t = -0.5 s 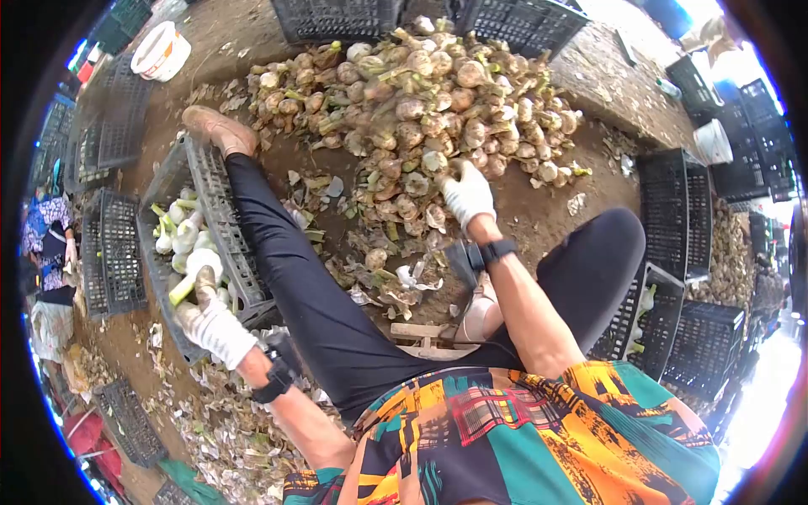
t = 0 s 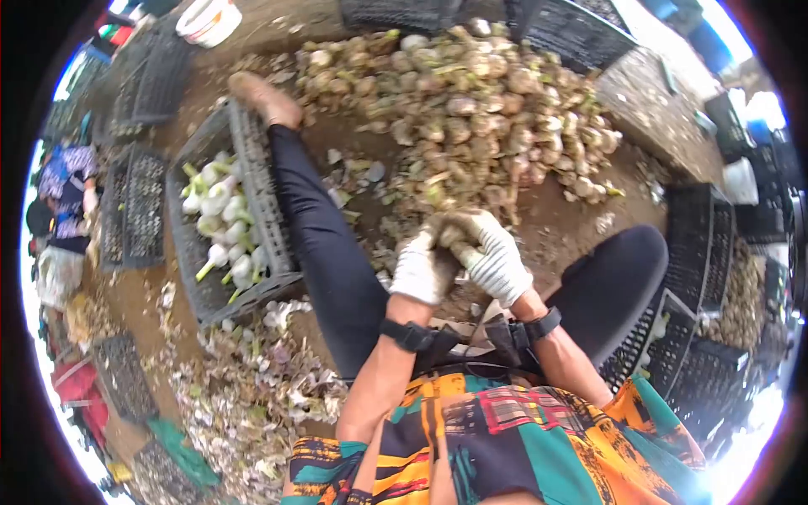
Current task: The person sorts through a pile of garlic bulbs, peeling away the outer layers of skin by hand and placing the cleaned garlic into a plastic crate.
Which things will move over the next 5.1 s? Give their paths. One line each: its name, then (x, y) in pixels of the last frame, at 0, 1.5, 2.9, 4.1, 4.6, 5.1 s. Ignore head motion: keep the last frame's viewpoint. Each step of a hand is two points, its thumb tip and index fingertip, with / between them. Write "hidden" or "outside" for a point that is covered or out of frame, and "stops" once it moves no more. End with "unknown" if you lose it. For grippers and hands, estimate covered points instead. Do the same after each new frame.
garlic bulb with green stem: hidden (467, 251) (433, 249) (411, 247) (419, 239) (413, 254)
left hand: (424, 213)/(446, 214) (471, 244)/(463, 239) (420, 239)/(424, 235) (383, 231)/(405, 228) (399, 223)/(419, 214) (393, 228)/(415, 229)
right hand: (461, 239)/(453, 213) (486, 256)/(479, 251) (474, 251)/(471, 234) (484, 260)/(475, 228) (478, 252)/(470, 232) (476, 253)/(473, 221)

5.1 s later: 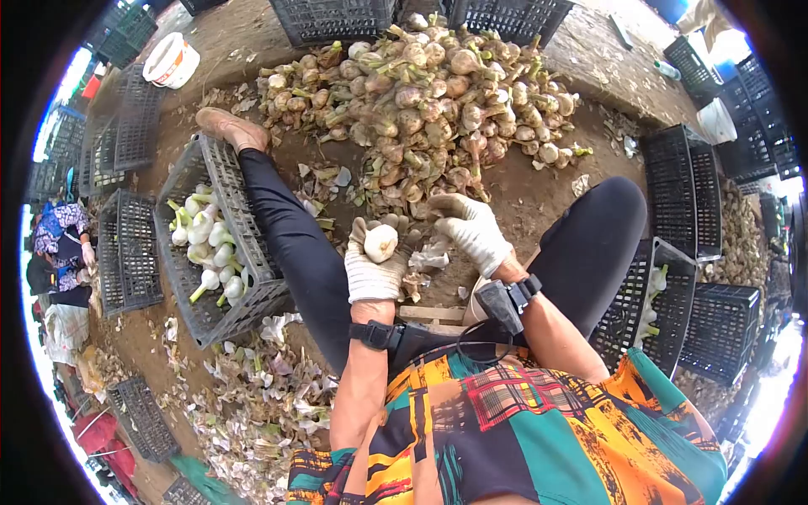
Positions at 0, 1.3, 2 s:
garlic bulb with green stem: (380, 242) (214, 245) hidden
unpeeled brownish garlic bulb: hidden (413, 162) (388, 215)
left hand: (353, 219)/(375, 217) (180, 258)/(169, 267) (380, 217)/(385, 192)
right hand: (433, 226)/(428, 198) (411, 162)/(417, 147) (425, 204)/(418, 187)

